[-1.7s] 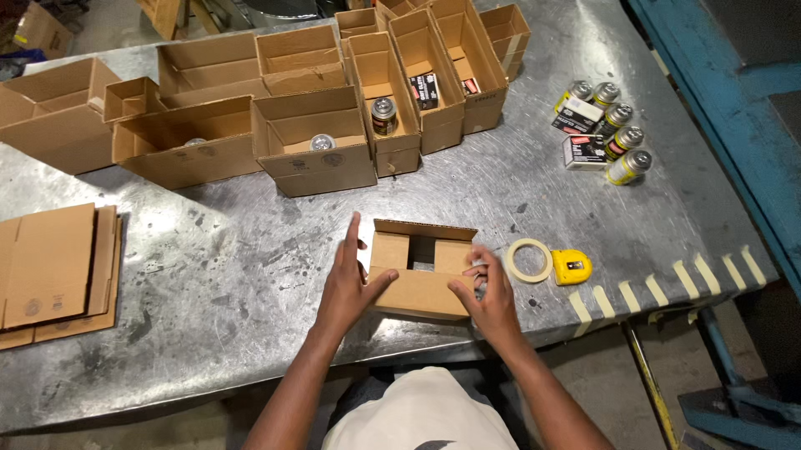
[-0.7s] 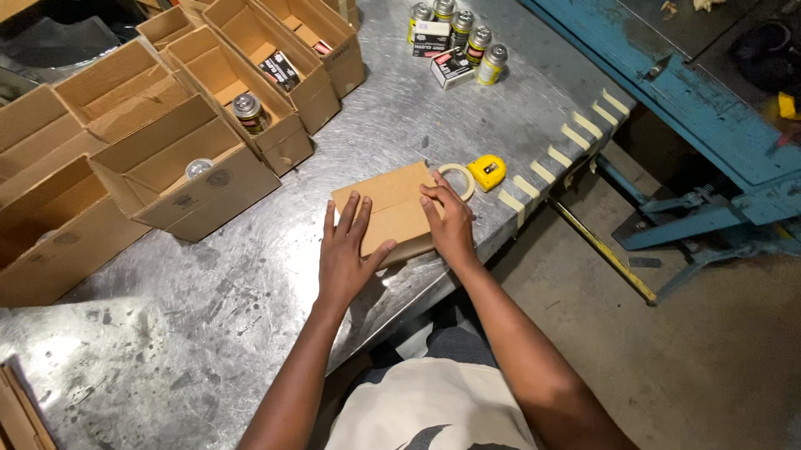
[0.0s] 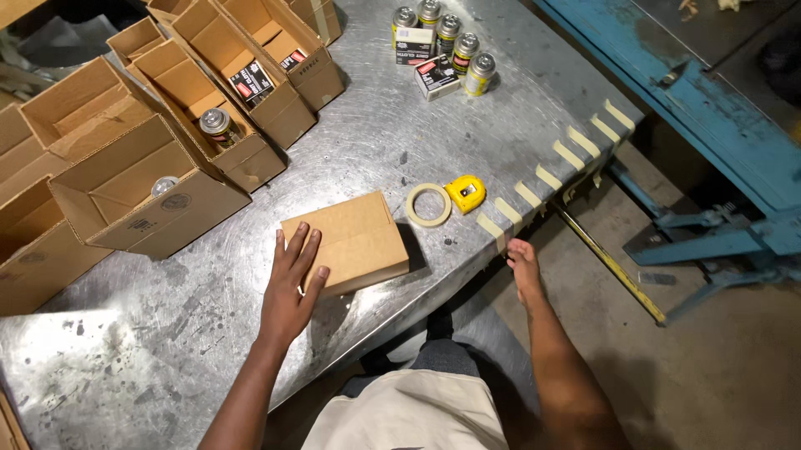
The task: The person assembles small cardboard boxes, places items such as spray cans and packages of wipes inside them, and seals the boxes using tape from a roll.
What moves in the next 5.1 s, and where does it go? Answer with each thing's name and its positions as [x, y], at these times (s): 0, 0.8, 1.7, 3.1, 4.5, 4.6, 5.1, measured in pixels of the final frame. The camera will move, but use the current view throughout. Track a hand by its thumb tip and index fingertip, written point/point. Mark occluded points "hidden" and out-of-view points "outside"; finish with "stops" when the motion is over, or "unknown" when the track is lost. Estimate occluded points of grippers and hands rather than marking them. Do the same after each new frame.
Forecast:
small plain cardboard box: [347, 244] [352, 240] [337, 260] [341, 261] [347, 248] stops
strip of masking tape: [492, 229] [515, 241] [319, 254] [326, 250] [351, 228] [359, 227] [359, 241]
left hand: [330, 272]/[318, 234] [320, 263]/[321, 231] [318, 272]/[296, 243] [278, 263]/[284, 244] [338, 273]/[308, 242] [338, 273]/[309, 241] [336, 273]/[319, 240]
right hand: [510, 252]/[513, 240] [520, 243]/[522, 247] [297, 257]/[310, 254] [324, 250]/[334, 250] [360, 215]/[377, 220] [387, 210]/[400, 214] [410, 226]/[418, 228]

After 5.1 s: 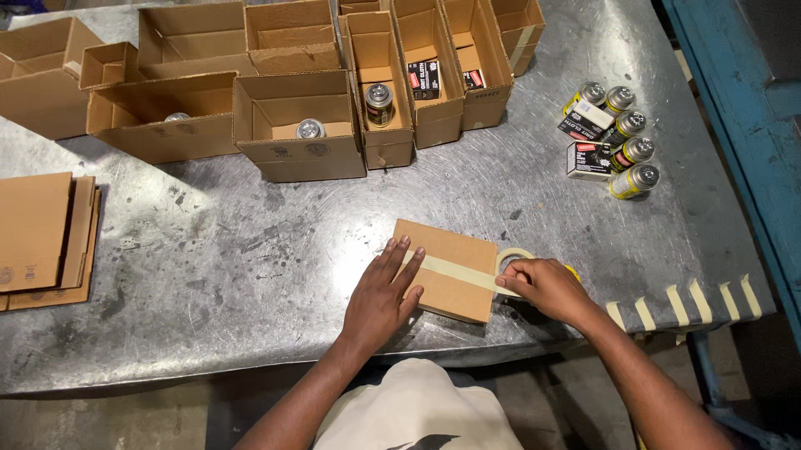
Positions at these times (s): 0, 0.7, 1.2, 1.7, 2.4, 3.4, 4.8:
small plain cardboard box: [444, 271] [444, 271] [444, 271] [441, 273] [451, 264] [449, 272] [451, 247]
yellow-labeled metal can: [633, 181] [633, 181] [633, 181] [633, 181] [633, 181] [633, 181] [435, 256]
left hand: [421, 286]/[424, 249] [421, 286]/[425, 250] [421, 289]/[425, 252] [419, 288]/[403, 240] [373, 278]/[388, 269] [409, 284]/[415, 236] [411, 273]/[413, 212]
right hand: [505, 283]/[510, 288] [490, 282]/[485, 288] [493, 302]/[498, 290] [495, 279]/[482, 265] [519, 298]/[504, 293] [630, 187]/[659, 186] [435, 279]/[439, 257]

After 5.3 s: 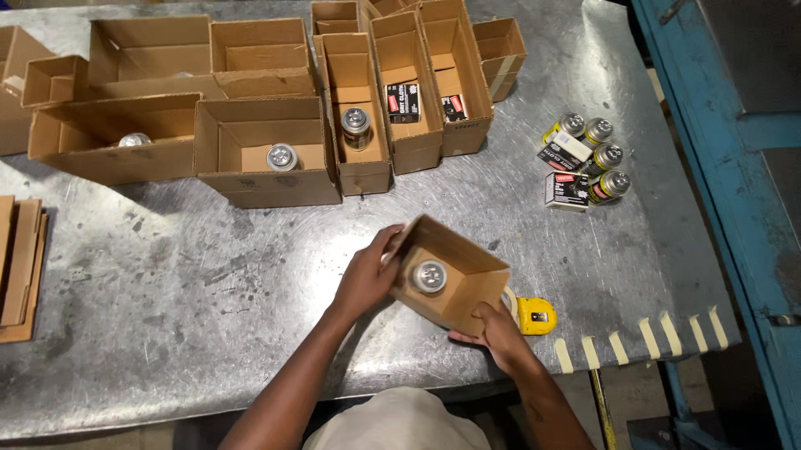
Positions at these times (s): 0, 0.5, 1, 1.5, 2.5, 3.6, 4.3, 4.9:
small plain cardboard box: [448, 278] [559, 179] [574, 142] [530, 106] hidden hidden [523, 88] [523, 88]
small cardboard box with printed stamp: [6, 244] [6, 244] [6, 244] [6, 244] [6, 244] [153, 308] [272, 334] [398, 301]
yellow-labeled metal can: [428, 278] [551, 194] [571, 176] hidden hidden hidden hidden hidden
left hand: [393, 262]/[405, 221] [436, 257]/[443, 246] [361, 344]/[372, 339] [346, 367]/[355, 363] [94, 347]/[98, 337] [66, 372]/[9, 367] [129, 347]/[133, 346] [314, 330]/[302, 308]
right hand: [471, 307]/[476, 291] [565, 231]/[567, 233] [573, 188]/[570, 178] [535, 138]/[532, 134] [397, 265]/[406, 251] [185, 324]/[201, 290] [270, 333]/[290, 324] [422, 293]/[436, 297]

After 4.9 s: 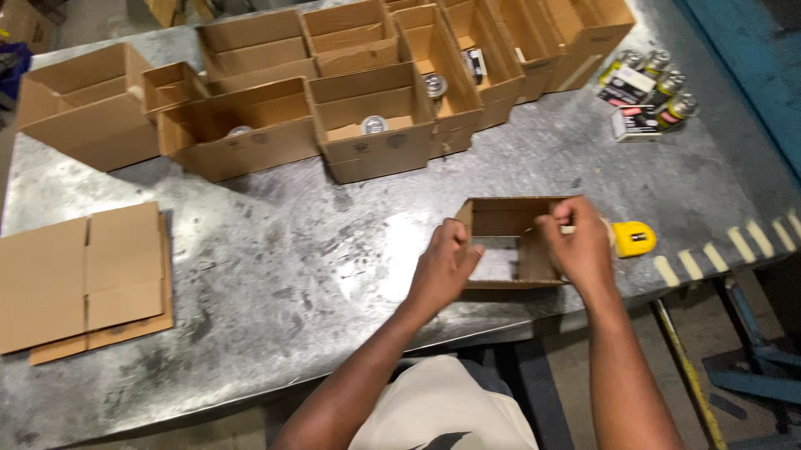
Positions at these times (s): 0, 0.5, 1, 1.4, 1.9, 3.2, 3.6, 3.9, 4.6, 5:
small cardboard box with printed stamp: [513, 243] [510, 244] [518, 247] [531, 247] [526, 246] [542, 249] [533, 249] stops
strip of masking tape: [666, 270] [666, 270] [666, 270] [666, 270] [666, 270] [611, 228] [509, 238] [501, 238] [490, 240] [490, 241]
left hand: [477, 256]/[461, 240] [514, 269]/[501, 222] [512, 251]/[508, 225] [541, 271]/[521, 221] [542, 279]/[522, 218] [517, 258]/[520, 222] [513, 260]/[509, 225] [507, 247]/[501, 217] [451, 226]/[446, 226] [460, 231]/[447, 227]
right hand: [552, 219]/[570, 219] [549, 252]/[536, 248] [568, 246]/[562, 218] [584, 254]/[583, 223] [676, 306]/[686, 305] [648, 204]/[644, 202] [535, 244]/[530, 243] stops

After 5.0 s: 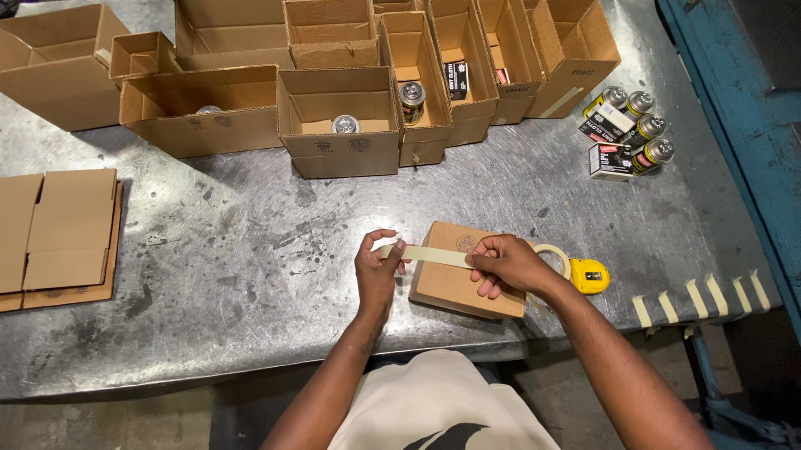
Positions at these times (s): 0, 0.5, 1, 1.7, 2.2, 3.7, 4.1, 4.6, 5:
small cardboard box with printed stamp: [468, 270] [471, 269] [481, 272] [489, 274] [495, 274] [475, 270] [470, 272] stops
strip of masking tape: [438, 255] [449, 258] [463, 262] [491, 270] [493, 272] [481, 268] [472, 267] stops
left hand: [403, 242]/[393, 235] [418, 248]/[417, 247] [457, 283]/[454, 244] [459, 285]/[462, 251] [462, 286]/[467, 255] [452, 288]/[437, 242] [447, 288]/[467, 258] [433, 274]/[416, 241] [422, 259]/[419, 243]
right hand: [470, 263]/[471, 267] [469, 266]/[472, 270] [470, 265]/[473, 269] [532, 286]/[532, 288] [527, 288]/[528, 289] [512, 282]/[509, 271] [474, 268]/[511, 278] [523, 262]/[505, 278] [523, 275]/[502, 273]

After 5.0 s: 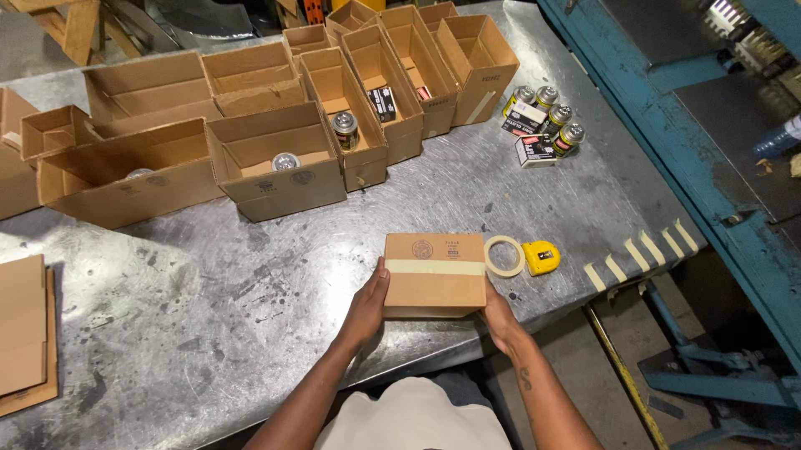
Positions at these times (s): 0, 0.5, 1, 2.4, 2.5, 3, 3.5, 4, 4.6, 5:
small cardboard box with printed stamp: [434, 275] [451, 270] [450, 271] [468, 261] [468, 259] [464, 261] [461, 264] [492, 253] [602, 72] [592, 5]
small black, white and red package: [536, 150] [536, 150] [536, 150] [527, 153] [521, 156] [471, 256] [445, 271] [477, 252] [559, 98] [597, 26]
left hand: [388, 270]/[383, 256] [385, 281]/[393, 262] [410, 287]/[398, 278] [433, 283]/[424, 241] [432, 283]/[424, 241] [431, 294]/[421, 242] [428, 290]/[419, 244] [445, 257]/[435, 208] [512, 221]/[504, 205] [490, 263]/[485, 252]
right hand: [484, 264]/[467, 268] [519, 271]/[504, 258] [513, 284]/[503, 274] [518, 162]/[547, 160] [523, 158]/[542, 168] [464, 270]/[485, 255] [443, 272]/[458, 271] [528, 272]/[514, 262] [653, 103]/[635, 111] [613, 19]/[614, 25]

